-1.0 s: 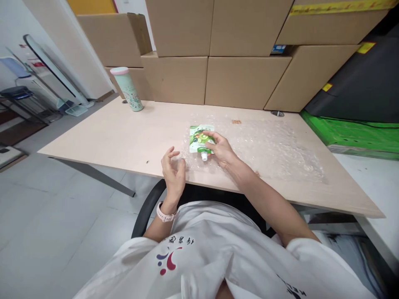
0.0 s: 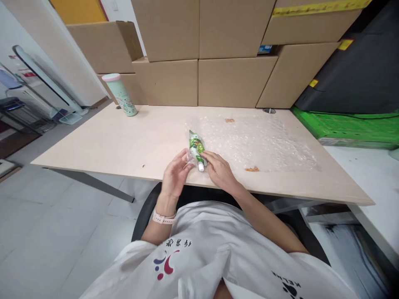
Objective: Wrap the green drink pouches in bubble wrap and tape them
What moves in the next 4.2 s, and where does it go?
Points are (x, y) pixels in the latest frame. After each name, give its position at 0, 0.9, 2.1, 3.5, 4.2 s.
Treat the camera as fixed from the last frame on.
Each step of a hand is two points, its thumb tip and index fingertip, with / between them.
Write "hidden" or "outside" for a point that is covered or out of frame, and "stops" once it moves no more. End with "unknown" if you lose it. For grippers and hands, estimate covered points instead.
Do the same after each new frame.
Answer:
green and white drink pouch: (197, 149) (222, 152) (235, 160) (259, 173) (247, 179)
bubble wrap sheet with orange tape: (247, 144) (260, 147) (261, 156) (258, 159) (247, 163)
left hand: (182, 157)/(188, 150) (224, 165)/(226, 157) (226, 169)/(218, 151) (260, 206)/(267, 209) (257, 202)/(254, 197)
right hand: (209, 164)/(198, 154) (228, 167)/(221, 157) (234, 181)/(230, 166) (262, 197)/(253, 184) (256, 192)/(269, 174)

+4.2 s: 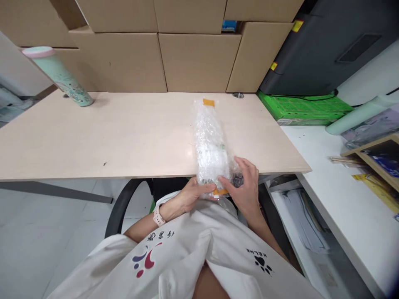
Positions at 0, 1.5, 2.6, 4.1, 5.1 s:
green and white drink pouch: (213, 164) (216, 174) (202, 146) (193, 148) (182, 152)
bubble wrap sheet with orange tape: (213, 149) (220, 173) (202, 150) (211, 139) (209, 136)
left hand: (220, 185)/(220, 180) (201, 170)/(213, 148) (200, 154)/(205, 137) (192, 151)/(192, 142) (187, 166)/(183, 146)
right hand: (222, 176)/(233, 157) (224, 189)/(228, 165) (203, 156)/(204, 137) (250, 148)/(248, 136) (185, 162)/(182, 145)

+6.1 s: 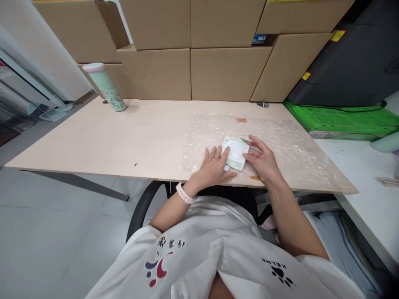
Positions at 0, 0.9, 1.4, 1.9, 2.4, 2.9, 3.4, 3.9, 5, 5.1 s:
green and white drink pouch: (235, 154) (203, 152) (203, 153) (234, 153) (232, 155) (230, 156) (250, 156) (250, 156) (267, 166) (265, 166)
bubble wrap sheet with orange tape: (254, 150) (260, 152) (261, 150) (275, 150) (281, 151) (273, 148) (274, 145) (275, 146) (266, 149) (265, 149)
left hand: (236, 175)/(229, 149) (185, 159)/(185, 147) (190, 157)/(182, 145) (239, 171)/(244, 156) (238, 177)/(249, 181) (221, 161)/(214, 143) (260, 174)/(273, 155) (265, 183)/(271, 167) (275, 192)/(290, 169) (276, 186)/(289, 173)
right hand: (242, 154)/(248, 136) (209, 149)/(205, 144) (206, 165)/(200, 158) (243, 166)/(231, 169) (248, 166)/(235, 160) (232, 169)/(230, 156) (261, 174)/(257, 184) (275, 173)/(272, 164) (262, 194)/(263, 186) (268, 192)/(268, 189)

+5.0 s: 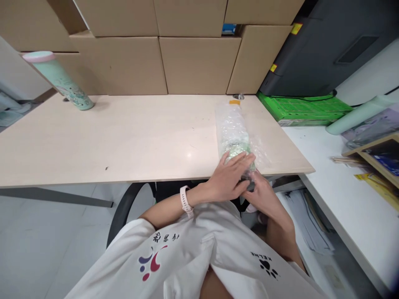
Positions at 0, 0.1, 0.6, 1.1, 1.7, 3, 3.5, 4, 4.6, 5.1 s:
green and white drink pouch: (239, 157) (238, 157) (236, 151) (237, 152) (233, 155) (222, 175) (213, 150) (202, 148) (204, 148) (192, 155)
bubble wrap sheet with orange tape: (238, 141) (237, 142) (234, 137) (236, 137) (228, 142) (226, 174) (219, 154) (206, 151) (206, 152) (205, 130)
left hand: (246, 181)/(257, 158) (247, 175)/(259, 162) (249, 168)/(249, 152) (245, 169)/(243, 164) (235, 148)/(229, 145) (217, 158)/(218, 138) (216, 154)/(206, 144) (209, 157)/(206, 135) (213, 166)/(195, 136) (191, 158)/(173, 134)
right hand: (237, 184)/(238, 176) (242, 182)/(242, 178) (239, 173)/(244, 168) (249, 174)/(246, 170) (244, 167)/(238, 169) (224, 193)/(231, 170) (217, 168)/(246, 144) (209, 160)/(203, 144) (223, 147)/(220, 137) (227, 131)/(212, 131)

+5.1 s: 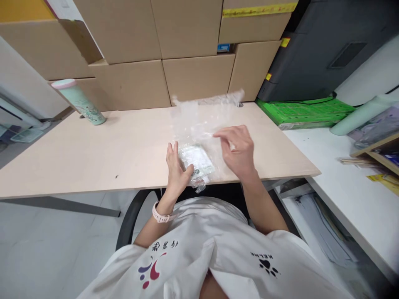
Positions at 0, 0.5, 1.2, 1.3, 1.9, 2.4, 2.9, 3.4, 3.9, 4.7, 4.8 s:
green and white drink pouch: (195, 160) (196, 159) (200, 157) (200, 157) (198, 153) (195, 153) (176, 157) (172, 160) (175, 156) (199, 153) (199, 155)
bubble wrap sheet with orange tape: (206, 137) (213, 147) (242, 146) (243, 147) (229, 144) (219, 146) (220, 147) (219, 146) (218, 146) (230, 142) (231, 143)
left hand: (194, 163)/(177, 142) (214, 185)/(218, 171) (196, 171)/(190, 158) (207, 175)/(202, 161) (208, 174)/(191, 146) (157, 169)/(142, 154) (156, 170)/(150, 157) (155, 172)/(154, 159) (162, 161)/(151, 151) (216, 172)/(222, 173) (208, 170)/(214, 168)
right hand: (226, 137)/(212, 137) (251, 152)/(247, 145) (291, 151)/(292, 139) (284, 150)/(287, 137) (206, 151)/(203, 141) (201, 153)/(199, 147) (178, 159)/(179, 155) (181, 163)/(176, 157) (186, 168)/(177, 162) (215, 161)/(207, 158) (213, 159)/(205, 158)

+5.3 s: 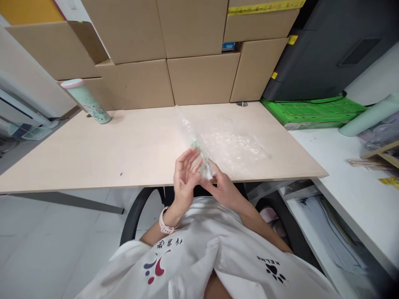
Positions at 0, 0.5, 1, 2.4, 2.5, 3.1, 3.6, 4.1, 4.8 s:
green and white drink pouch: (202, 159) (207, 158) (204, 158) (240, 155) (240, 155) (236, 165) (237, 175) (236, 190) (232, 157)
bubble wrap sheet with orange tape: (223, 147) (221, 146) (224, 147) (240, 145) (240, 144) (239, 152) (238, 163) (232, 161) (234, 159)
left hand: (200, 172)/(192, 152) (230, 180)/(234, 164) (217, 190)/(215, 173) (266, 187)/(258, 162) (261, 193)/(259, 165) (231, 180)/(243, 174) (234, 198)/(241, 191) (214, 158)/(234, 150) (226, 157)/(216, 141)
right hand: (200, 179)/(198, 165) (238, 170)/(232, 164) (214, 176)/(208, 163) (257, 181)/(251, 180) (269, 178)/(263, 175) (253, 183)/(250, 183) unknown

